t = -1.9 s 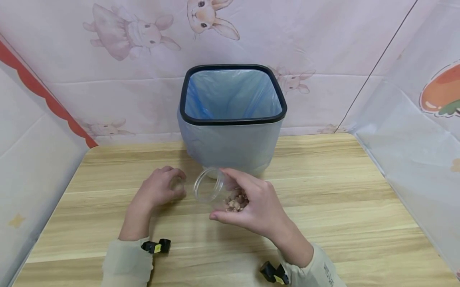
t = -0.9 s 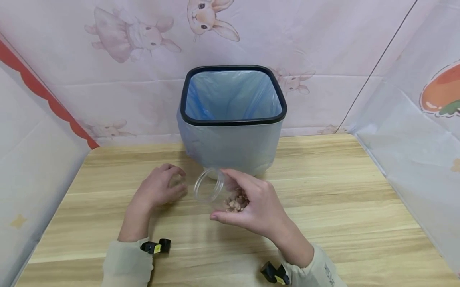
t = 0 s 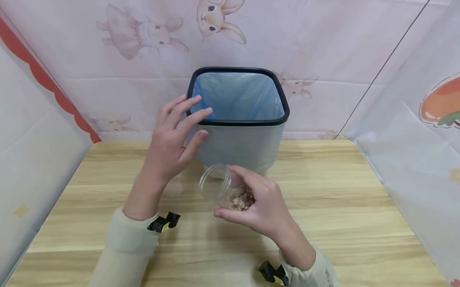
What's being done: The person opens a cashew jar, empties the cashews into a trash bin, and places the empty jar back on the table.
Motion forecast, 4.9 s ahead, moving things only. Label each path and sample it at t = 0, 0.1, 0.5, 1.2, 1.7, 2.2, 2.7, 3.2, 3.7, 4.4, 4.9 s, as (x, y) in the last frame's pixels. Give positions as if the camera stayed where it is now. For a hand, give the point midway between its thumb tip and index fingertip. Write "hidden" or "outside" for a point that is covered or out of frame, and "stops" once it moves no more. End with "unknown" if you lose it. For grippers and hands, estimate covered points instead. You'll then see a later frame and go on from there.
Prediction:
clear plastic jar: (227, 190) (227, 189) (230, 187) (244, 179) (281, 141) (292, 101) (284, 85) (279, 83) (272, 89) (265, 94) (262, 97)
cashews: (242, 199) (241, 199) (244, 197) (256, 191) (292, 155) (305, 115) (299, 98) hidden hidden (263, 101) (262, 103)
right hand: (218, 190) (219, 190) (221, 188) (235, 179) (269, 144) (279, 106) (273, 91) (268, 89) (263, 93) (258, 97) (256, 99)

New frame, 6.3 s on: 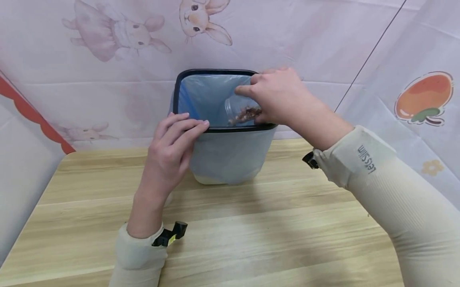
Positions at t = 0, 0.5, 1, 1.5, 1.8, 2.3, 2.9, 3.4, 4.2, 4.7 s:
clear plastic jar: (245, 108) (246, 107) (244, 98) (242, 94) (241, 91) (242, 88) (243, 96) (257, 97) (304, 109) (315, 127)
cashews: (247, 116) (247, 115) (246, 106) (245, 103) (247, 101) (245, 105) (243, 109) hidden hidden hidden
right hand: (243, 107) (243, 106) (242, 96) (238, 80) (239, 78) (234, 84) (241, 88) (253, 94) (292, 106) (305, 122)

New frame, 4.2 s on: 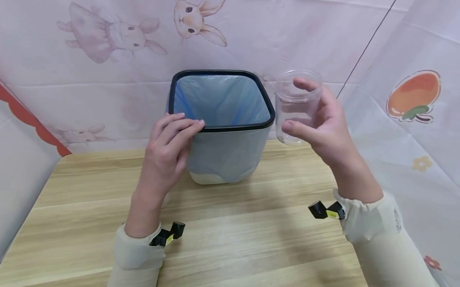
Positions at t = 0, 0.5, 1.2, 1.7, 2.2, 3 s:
clear plastic jar: (297, 107) (308, 124) (300, 151) (293, 161) (289, 168) (280, 179)
right hand: (285, 105) (298, 120) (290, 146) (284, 157) (280, 164) (273, 174)

